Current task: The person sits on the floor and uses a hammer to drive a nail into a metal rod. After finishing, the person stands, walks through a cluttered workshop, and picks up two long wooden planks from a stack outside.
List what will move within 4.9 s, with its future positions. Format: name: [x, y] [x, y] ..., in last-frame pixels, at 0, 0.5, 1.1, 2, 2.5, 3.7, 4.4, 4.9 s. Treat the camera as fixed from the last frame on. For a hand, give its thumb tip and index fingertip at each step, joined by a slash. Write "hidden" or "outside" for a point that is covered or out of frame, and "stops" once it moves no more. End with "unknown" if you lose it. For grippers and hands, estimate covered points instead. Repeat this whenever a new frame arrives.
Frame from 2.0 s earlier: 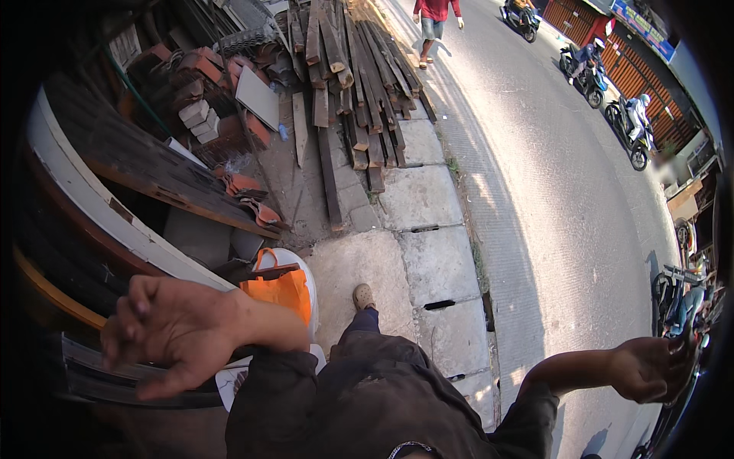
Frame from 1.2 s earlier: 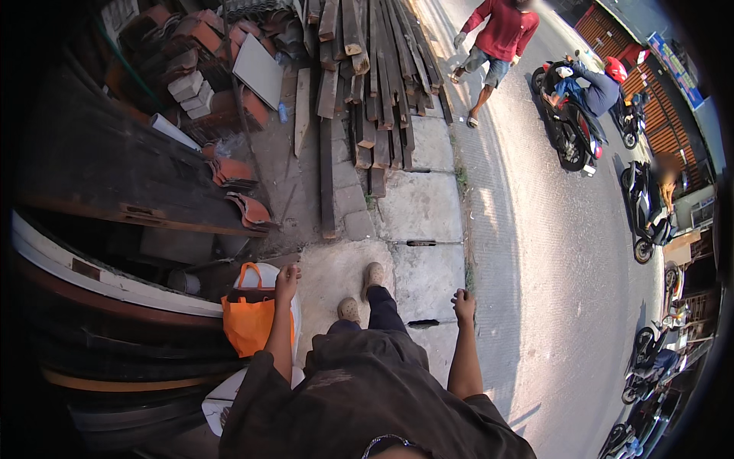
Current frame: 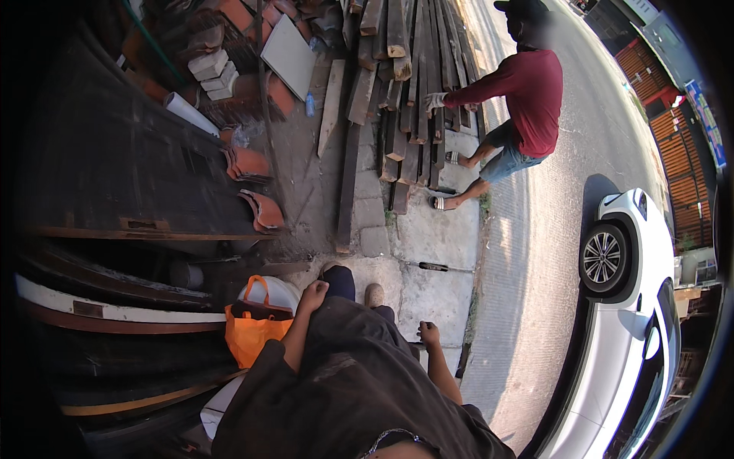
left hand: [328, 285]/[324, 286] [278, 257]/[276, 260] [303, 256]/[300, 260] [296, 251]/[294, 253] stops
right hand: [420, 322]/[420, 325] [381, 299]/[382, 301] [382, 313]/[383, 318] [380, 310]/[381, 314] [376, 315]/[381, 318] [377, 310]/[378, 314] stops

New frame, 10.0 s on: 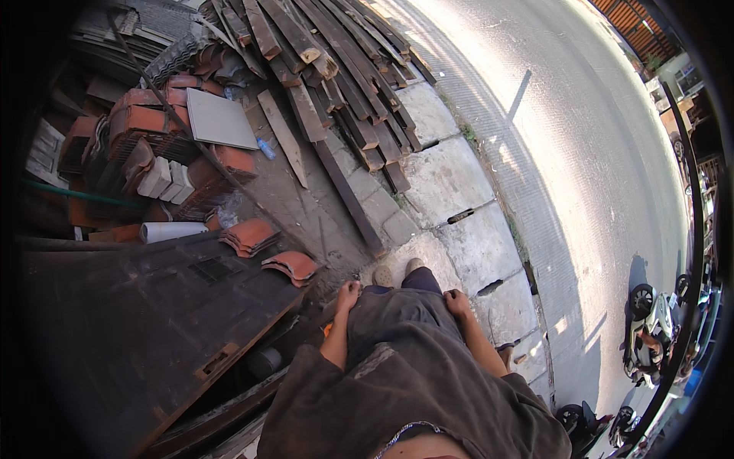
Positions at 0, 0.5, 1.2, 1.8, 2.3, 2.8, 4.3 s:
left hand: [357, 282]/[356, 285] [372, 265]/[370, 270] [418, 218]/[411, 222] [448, 104]/[442, 110] [443, 112]/[443, 119] [410, 63]/[411, 70] [439, 77]/[440, 81]
right hand: [445, 294]/[448, 295] [459, 284]/[460, 287] [495, 246]/[494, 253] [513, 142]/[510, 147] [506, 95]/[508, 99] [469, 58]/[471, 62] [408, 48]/[415, 53]

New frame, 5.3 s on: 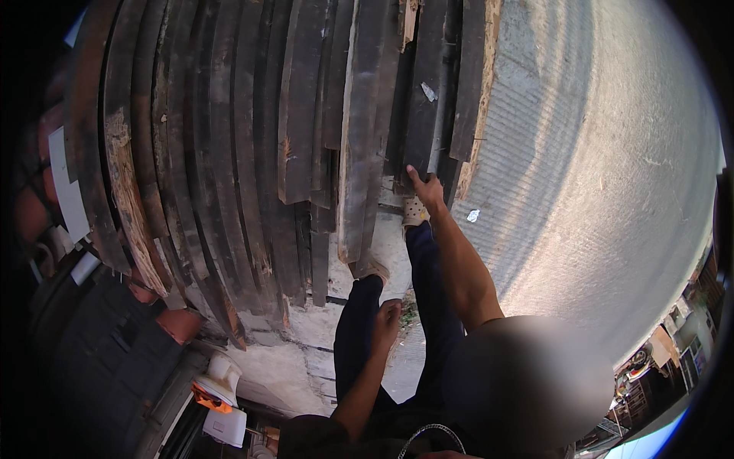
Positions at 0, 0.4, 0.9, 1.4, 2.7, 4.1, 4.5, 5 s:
long dark wooden plank with a pale scrap stuck on it: [427, 80] [431, 71] outside [483, 14] hidden outside outside outside
long dark wooden plank with a protruding nail: [469, 75] [469, 75] [469, 75] [469, 75] [541, 36] outside outside outside
left hand: [398, 306]/[400, 304] [379, 263]/[380, 258] [448, 184]/[401, 170] [420, 207]/[374, 192] [446, 300]/[403, 278] [364, 441]/[335, 427] [361, 445]/[335, 433] [357, 458]/[337, 448]
right hand: [409, 169]/[427, 179] [421, 180]/[438, 194] [407, 241]/[429, 245] [468, 212]/[468, 218] [473, 192]/[484, 205] [380, 420]/[383, 399] [407, 430]/[409, 411] [377, 440]/[386, 423]

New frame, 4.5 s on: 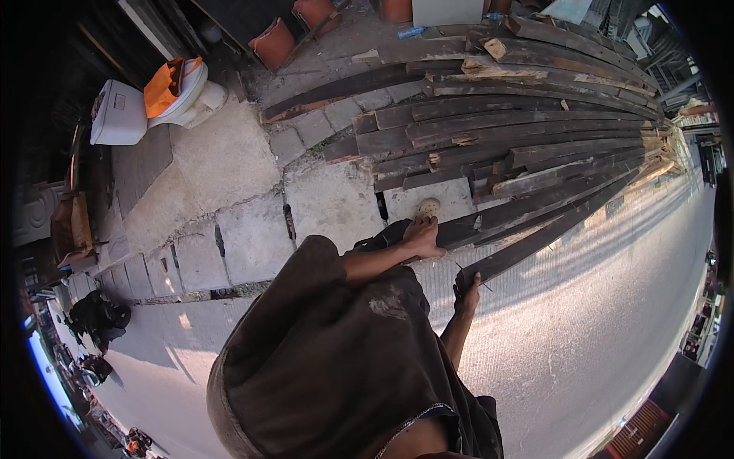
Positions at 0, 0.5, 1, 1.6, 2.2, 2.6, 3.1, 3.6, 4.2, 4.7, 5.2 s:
long dark wooden plank with a pale scrap stuck on it: [541, 203] [489, 231] [369, 206] [252, 220] [169, 222] [137, 222] [118, 242] [108, 240] [91, 215] [75, 214] [65, 202]
long dark wooden plank with a protruding nail: [556, 228] [506, 260] [320, 229] [185, 244] [107, 231] [93, 230] [87, 250] [70, 242] [58, 213] [49, 213] [43, 198]
left hand: [444, 254]/[433, 225] [353, 283]/[347, 251] [244, 252]/[243, 224] [176, 252]/[183, 231] [134, 240]/[141, 221] [120, 242]/[126, 225] [113, 260]/[117, 244] [97, 248]/[100, 235] [80, 227]/[88, 218] [70, 222]/[78, 216] [62, 213]/[69, 209]
right hand: [481, 276]/[469, 275] [403, 283]/[399, 285] [290, 252]/[296, 259] [208, 255]/[218, 262] [149, 247]/[159, 252] [133, 253]/[140, 252] [120, 269]/[124, 265] [102, 255]/[111, 258] [87, 232]/[92, 235] [74, 225]/[80, 228] [65, 212]/[68, 214]

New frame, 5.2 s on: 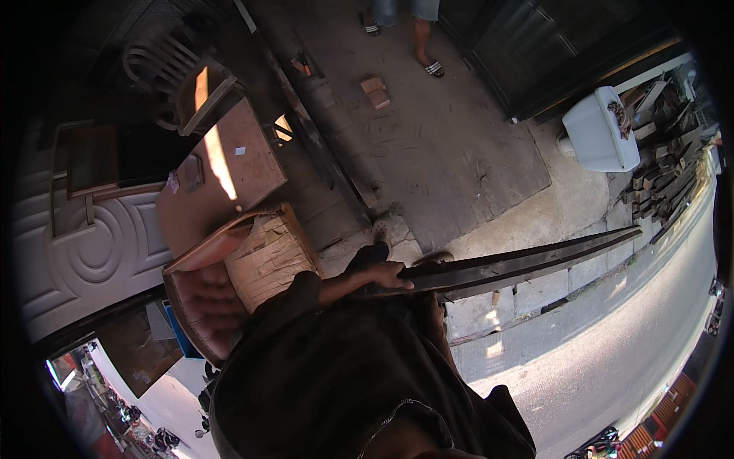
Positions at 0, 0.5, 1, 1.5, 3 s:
long dark wooden plank with a pale scrap stuck on it: [510, 260] [522, 264] [512, 277] [502, 289] [508, 256]
long dark wooden plank with a protruding nail: [522, 274] [526, 280] [526, 301] [510, 308] [518, 268]
left hand: [413, 290]/[400, 270] [374, 291]/[366, 265] [374, 285]/[370, 300] [380, 304]/[375, 314] [394, 267]/[385, 283]
right hand: [432, 284]/[417, 286] [406, 292]/[409, 304] [401, 323]/[405, 326] [397, 330]/[402, 334] [470, 282]/[462, 267]

